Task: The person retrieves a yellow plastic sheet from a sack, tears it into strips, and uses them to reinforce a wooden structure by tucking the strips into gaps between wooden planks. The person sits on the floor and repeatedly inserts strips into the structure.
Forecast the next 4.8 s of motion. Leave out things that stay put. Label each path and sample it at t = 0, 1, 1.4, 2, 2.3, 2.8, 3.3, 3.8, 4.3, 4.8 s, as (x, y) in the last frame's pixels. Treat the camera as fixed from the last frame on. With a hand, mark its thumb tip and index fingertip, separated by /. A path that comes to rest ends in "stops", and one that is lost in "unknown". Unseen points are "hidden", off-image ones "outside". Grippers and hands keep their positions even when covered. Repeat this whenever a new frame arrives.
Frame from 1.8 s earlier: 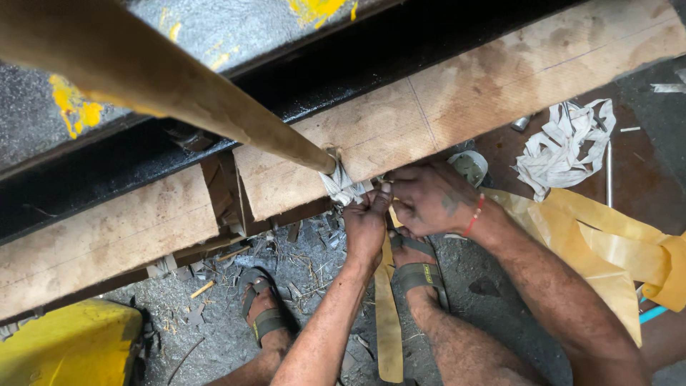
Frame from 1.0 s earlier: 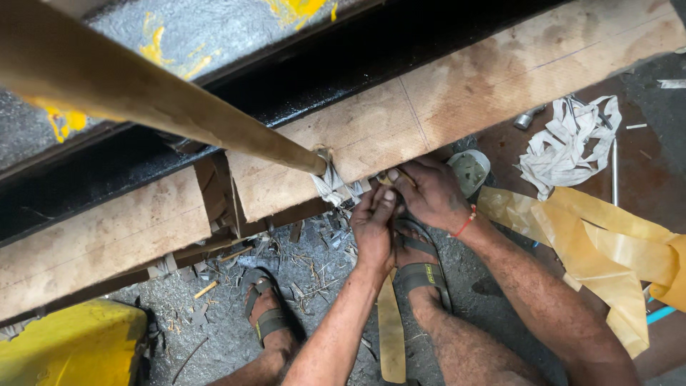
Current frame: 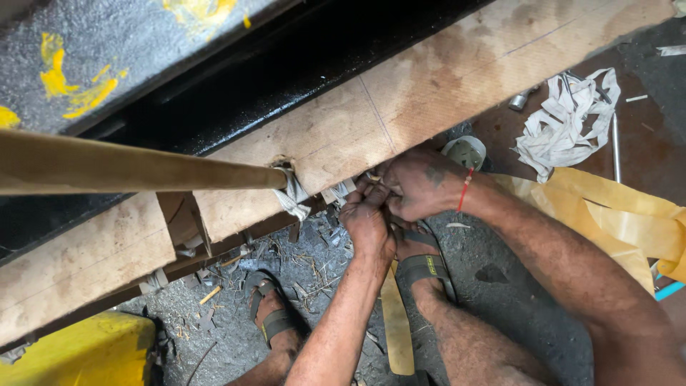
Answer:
short yellow plastic strip: (374, 178) (392, 184) (377, 176) (375, 179) (372, 179) (385, 177) (392, 177) stops
right hand: (394, 206)/(394, 199) (402, 186)/(405, 161) (400, 159)/(396, 152) (405, 221)/(404, 201) (403, 216)/(404, 202) (448, 201)/(449, 190) (451, 196)/(456, 182) (451, 189)/(459, 179) (413, 194)/(403, 160) (407, 214)/(398, 194)

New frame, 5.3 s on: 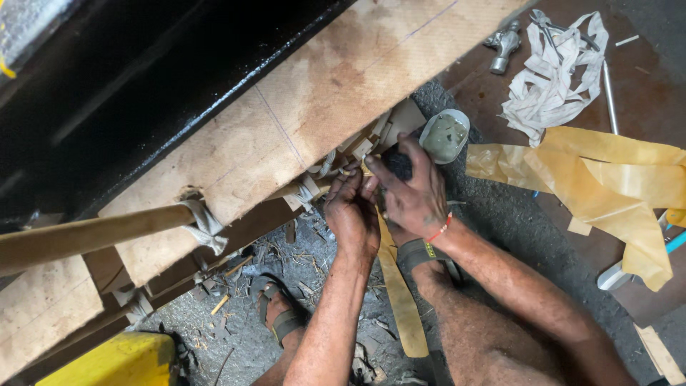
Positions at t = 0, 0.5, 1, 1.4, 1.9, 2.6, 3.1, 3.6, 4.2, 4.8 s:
left hand: (353, 175)/(357, 165) (353, 176)/(353, 167) (357, 175)/(356, 165) (373, 179)/(365, 169) (364, 168)/(359, 163) (363, 175)/(357, 171) (369, 177)/(352, 162) (359, 170)/(362, 163) (351, 175)/(357, 171) (352, 177)/(358, 172)
right hand: (395, 184)/(374, 163) (394, 189)/(371, 175) (391, 162)/(370, 163) (380, 161)/(363, 154) (394, 198)/(394, 186) (396, 203)/(398, 186) (407, 205)/(418, 194) (407, 175)/(396, 166) (387, 168)/(373, 166) (365, 188)/(362, 163)

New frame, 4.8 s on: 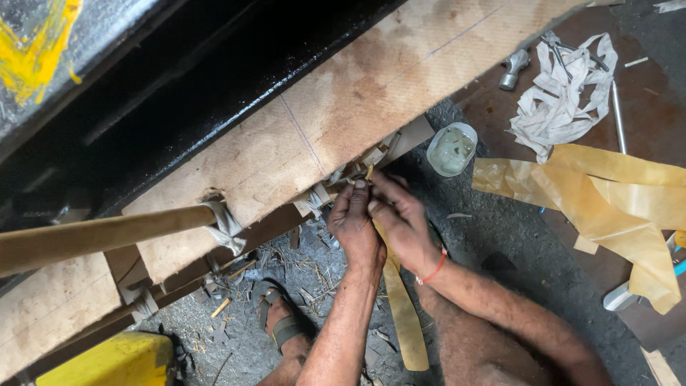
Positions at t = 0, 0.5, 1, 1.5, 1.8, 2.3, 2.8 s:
long yellow plastic strip: (398, 296) (398, 296) (398, 296) (395, 273) (409, 270) (391, 286) (407, 248)
left hand: (361, 186)/(366, 182) (369, 195)/(365, 180) (357, 180)/(368, 184) (354, 197)/(364, 190) (413, 258)/(411, 244) (405, 258)/(406, 265) (414, 257)/(393, 218)
right hand: (373, 198)/(371, 172) (410, 214)/(397, 184) (399, 222)/(403, 200) (402, 228)/(406, 196) (432, 234)/(452, 188) (460, 231)/(464, 196) (487, 226)/(501, 198)

